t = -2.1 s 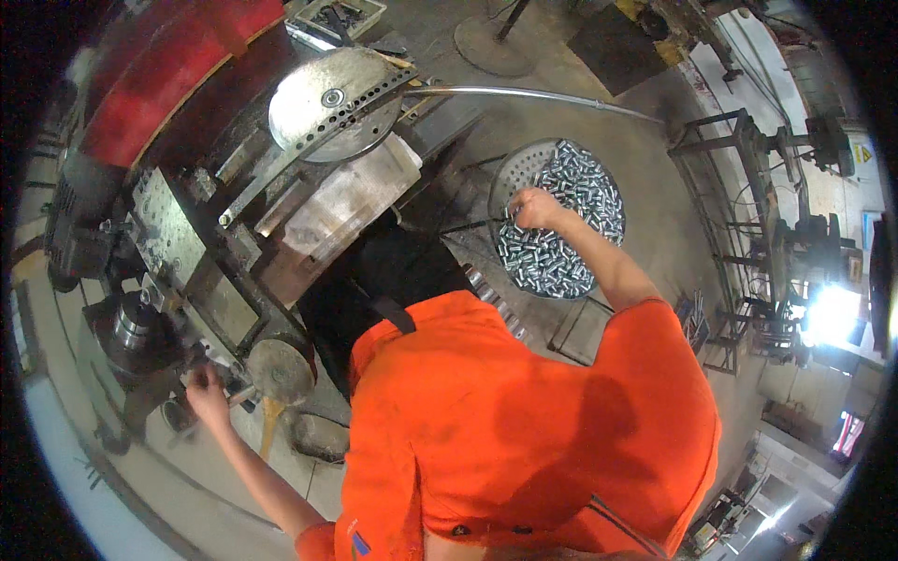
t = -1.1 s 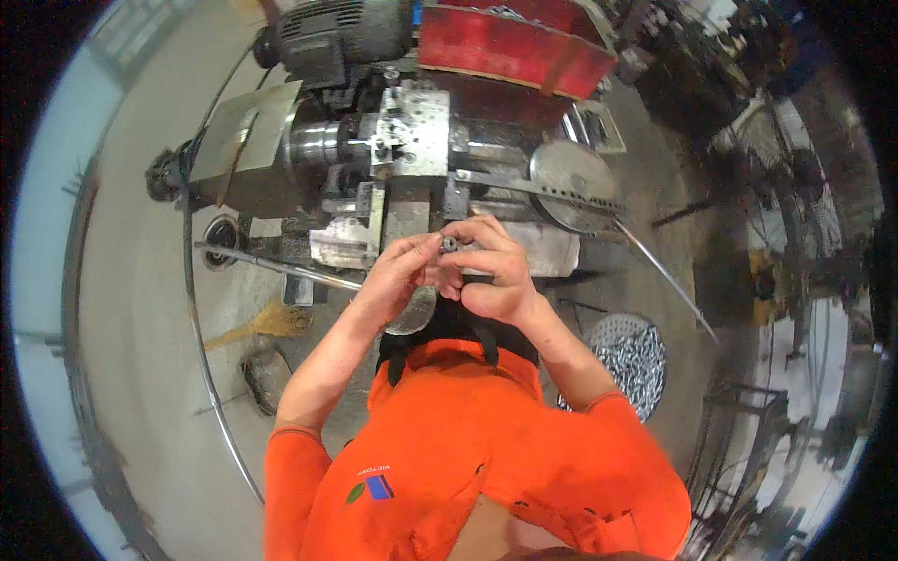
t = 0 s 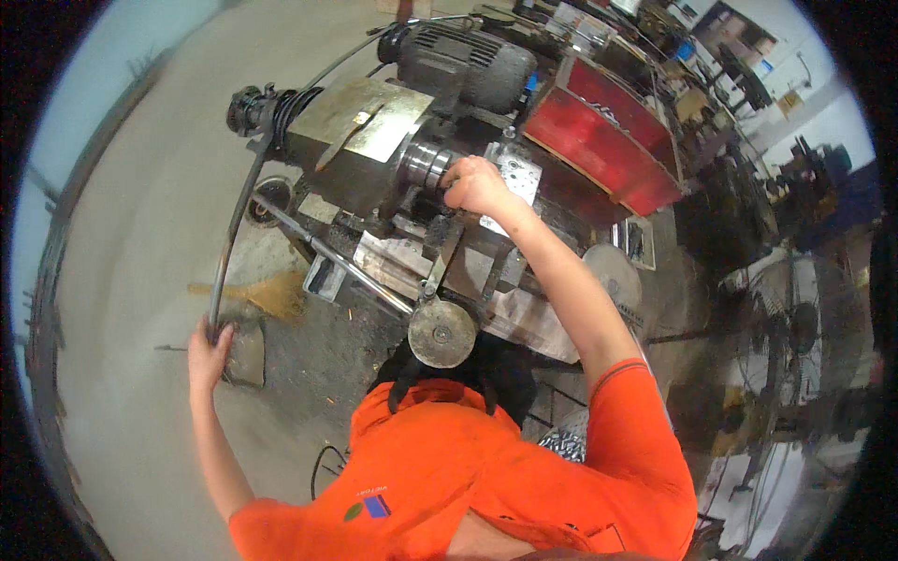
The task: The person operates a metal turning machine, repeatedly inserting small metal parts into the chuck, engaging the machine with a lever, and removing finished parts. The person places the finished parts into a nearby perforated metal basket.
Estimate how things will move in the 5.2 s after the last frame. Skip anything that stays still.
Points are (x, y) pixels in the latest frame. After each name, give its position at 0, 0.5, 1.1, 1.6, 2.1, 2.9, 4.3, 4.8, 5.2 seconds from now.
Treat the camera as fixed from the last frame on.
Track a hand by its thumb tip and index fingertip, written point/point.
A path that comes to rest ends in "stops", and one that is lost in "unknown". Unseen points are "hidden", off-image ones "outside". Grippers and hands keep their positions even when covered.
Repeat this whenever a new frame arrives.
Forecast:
long curved clamping lever: (220, 288) (168, 257) (197, 247) (197, 247) (197, 247) (197, 247) (197, 247) (181, 251) (217, 241)
chrome feed lever with large disc: (661, 393) (661, 393) (661, 393) (657, 396) (580, 426) (643, 396) (663, 386) stops
left hand: (224, 328)/(211, 318) (158, 286)/(156, 285) (311, 287)/(305, 274) (285, 259)/(279, 250) (293, 218)/(292, 219) (301, 216)/(301, 223) (269, 266)/(266, 255) (176, 273)/(167, 276) (210, 294)/(200, 299)
right hand: (454, 196)/(447, 184) (460, 194)/(458, 190) (560, 276)/(557, 250) (648, 401)/(658, 391) (567, 446)/(567, 439) (641, 412)/(653, 405) (547, 251)/(545, 222) (453, 196)/(451, 190) (447, 198)/(448, 191)

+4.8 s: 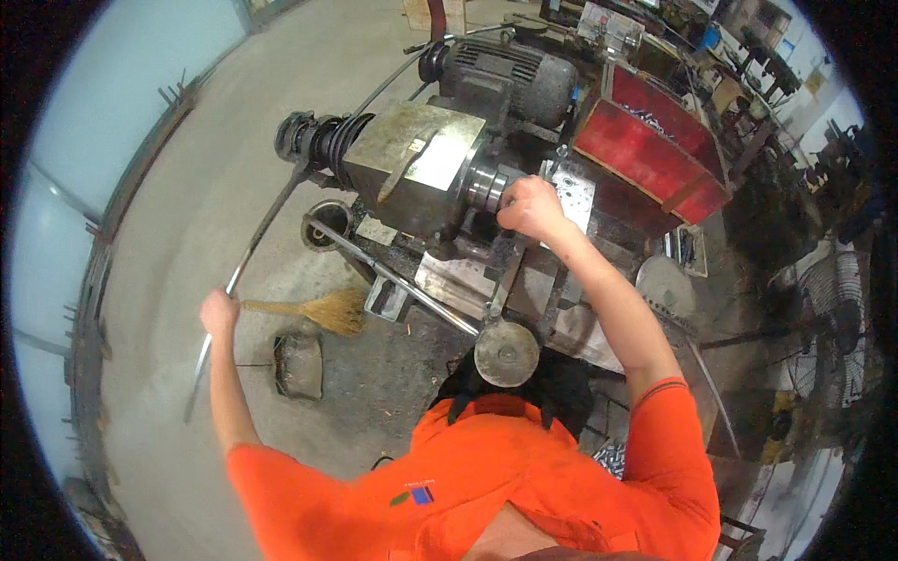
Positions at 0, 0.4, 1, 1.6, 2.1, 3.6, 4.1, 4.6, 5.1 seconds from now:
long curved clamping lever: (239, 273) (275, 264) (303, 234) (302, 255) (302, 255) (302, 255) (302, 255) (302, 255) (293, 282)
small cylindrical metal part: hidden hidden hidden hidden hidden (563, 337) (545, 332) (548, 320) (509, 197)
left hand: (233, 294)/(224, 296) (270, 314)/(259, 319) (320, 294)/(306, 279) (417, 261)/(410, 259) (406, 250)/(398, 247) (547, 312)/(551, 323) (536, 328)/(527, 325) (398, 292)/(401, 276) (296, 348)/(289, 344)
right hand: (510, 216)/(508, 210) (505, 217)/(505, 211) (564, 249)/(553, 213) (670, 430)/(672, 427) (635, 436)/(638, 436) (548, 385)/(556, 377) (529, 368)/(537, 365) (535, 352)/(538, 334) (515, 217)/(516, 208)

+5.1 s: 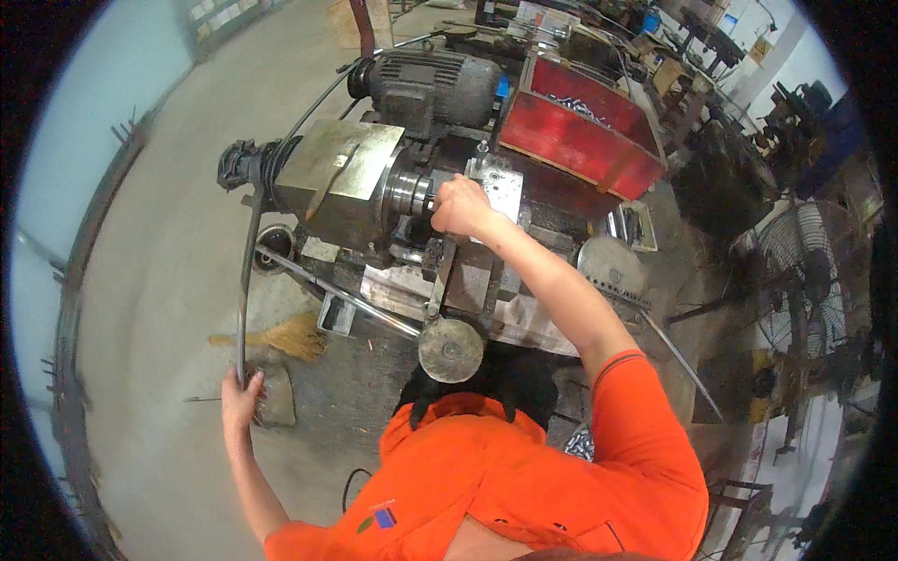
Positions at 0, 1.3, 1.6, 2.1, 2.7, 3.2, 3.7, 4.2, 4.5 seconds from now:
long curved clamping lever: (243, 309) (207, 310) stops
chrome feed lever with large disc: (685, 363) (685, 363) (685, 363) (684, 368) (610, 406) (630, 403) (684, 365) stops
left hand: (255, 372)/(248, 370) (285, 318)/(277, 308) (314, 317)/(310, 305) (269, 266)/(272, 271) (296, 263)/(297, 267) (293, 266)/(297, 276) (288, 280)/(292, 286) (339, 324)/(323, 318) (336, 325)/(323, 319)
right hand: (443, 218)/(445, 209) (497, 243)/(489, 219) (617, 313)/(620, 292) (670, 370)/(678, 363) (593, 421)/(594, 415) (618, 417)/(630, 405) (644, 367)/(671, 348) (586, 379)/(591, 364) (599, 324)/(601, 304)

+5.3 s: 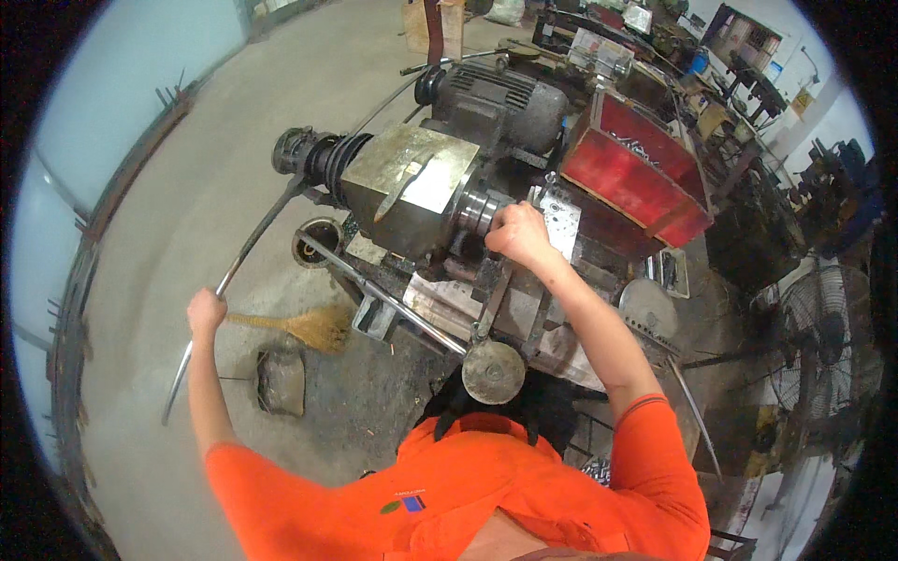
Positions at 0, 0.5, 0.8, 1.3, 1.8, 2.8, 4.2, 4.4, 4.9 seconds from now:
long curved clamping lever: (224, 280) (277, 273) (283, 275) (302, 302) (302, 302) (302, 302) (277, 304) (278, 299) (222, 278)
small cylindrical metal part: (498, 220) (487, 219) (576, 189) hidden hidden hidden hidden hidden hidden
small cylindrical metal part: hidden hidden hidden hidden (626, 464) (574, 359) (493, 219) (498, 220) (505, 220)
left hand: (220, 298)/(214, 299) (268, 332)/(256, 334) (281, 329)/(267, 329) (420, 293)/(421, 280) (416, 282)/(408, 284) (555, 333)/(553, 347) (283, 359)/(269, 352) (275, 352)/(264, 348) (207, 303)/(207, 295)
right hand: (498, 238)/(497, 233) (489, 241)/(494, 235) (568, 210)/(574, 200) (624, 348)/(626, 324) (619, 469)/(622, 467) (574, 395)/(575, 372) (500, 242)/(494, 230) (500, 243)/(501, 235) (504, 243)/(501, 234)

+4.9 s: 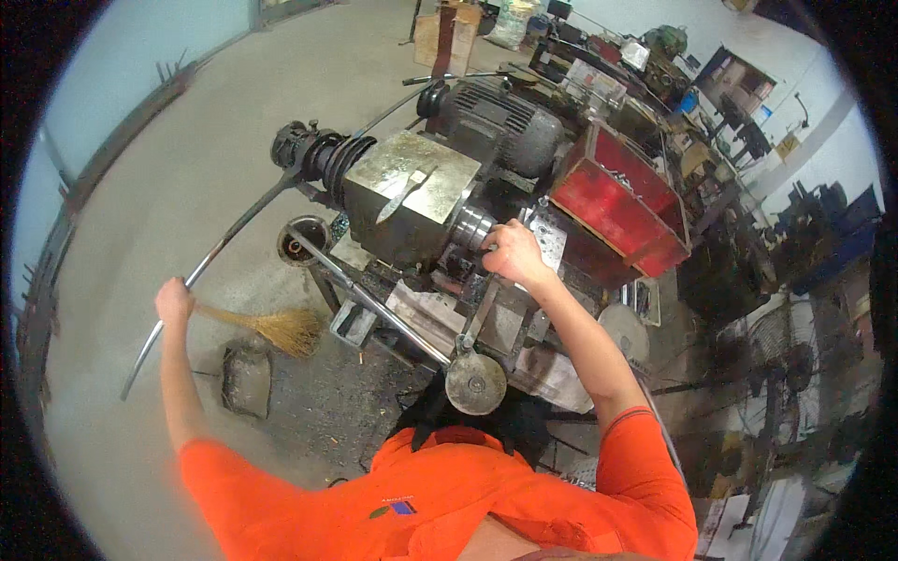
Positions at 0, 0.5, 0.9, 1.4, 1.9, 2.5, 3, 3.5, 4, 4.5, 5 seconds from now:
long curved clamping lever: (201, 268) (228, 276) (228, 276) (228, 276) (228, 276) (228, 276) (228, 276) (228, 276) (228, 276) (241, 284) (263, 311)
chrome feed lever with large disc: (665, 438) (665, 438) (665, 431) (605, 469) (591, 463) (660, 434) stops
left hand: (182, 293)/(183, 285) (325, 330)/(324, 313) (314, 303)/(308, 292) (323, 254)/(324, 258) (324, 254)/(326, 259) (328, 256)/(327, 269) (343, 318)/(324, 316) (342, 331)/(327, 322) (218, 274)/(212, 263) (235, 322)/(220, 331) (272, 343)/(250, 343)
right hand: (490, 259)/(488, 251) (598, 353)/(599, 331) (650, 427)/(660, 413) (589, 481)/(598, 478) (572, 478)/(573, 472) (653, 438)/(674, 422) (591, 453)/(605, 438) (607, 407)/(613, 390) (486, 246)/(494, 244) stops

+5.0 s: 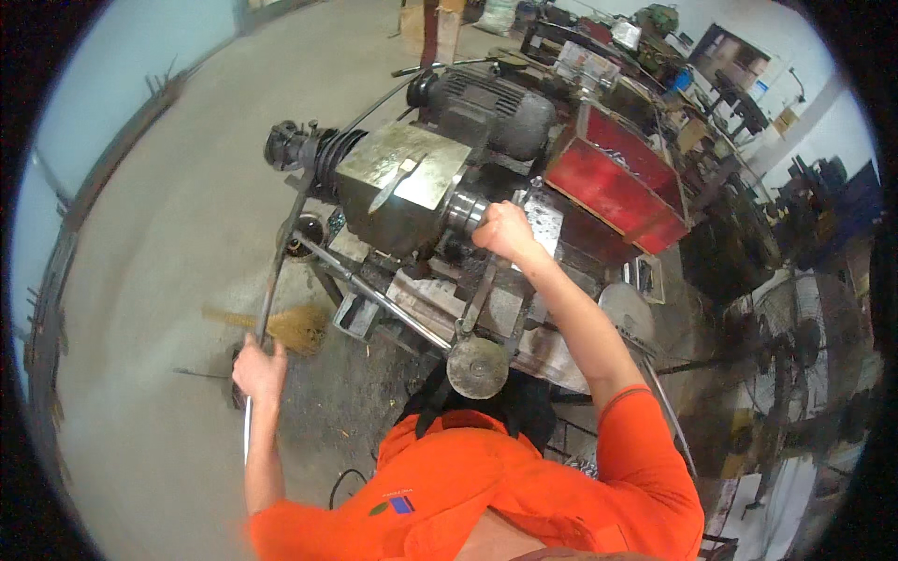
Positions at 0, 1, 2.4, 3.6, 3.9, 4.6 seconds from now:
small cylindrical metal part: hidden hidden (583, 453) (539, 336) (510, 314) (477, 217)
left hand: (275, 340)/(254, 341) (392, 286)/(383, 284) (392, 276)/(381, 273) (545, 332)/(530, 341) (506, 326)/(496, 315) (263, 361)/(249, 362)
right hand: (482, 233)/(486, 229) (642, 412)/(649, 401) (576, 457)/(582, 457) (544, 375)/(535, 352) (527, 350)/(520, 332) (481, 240)/(475, 231)

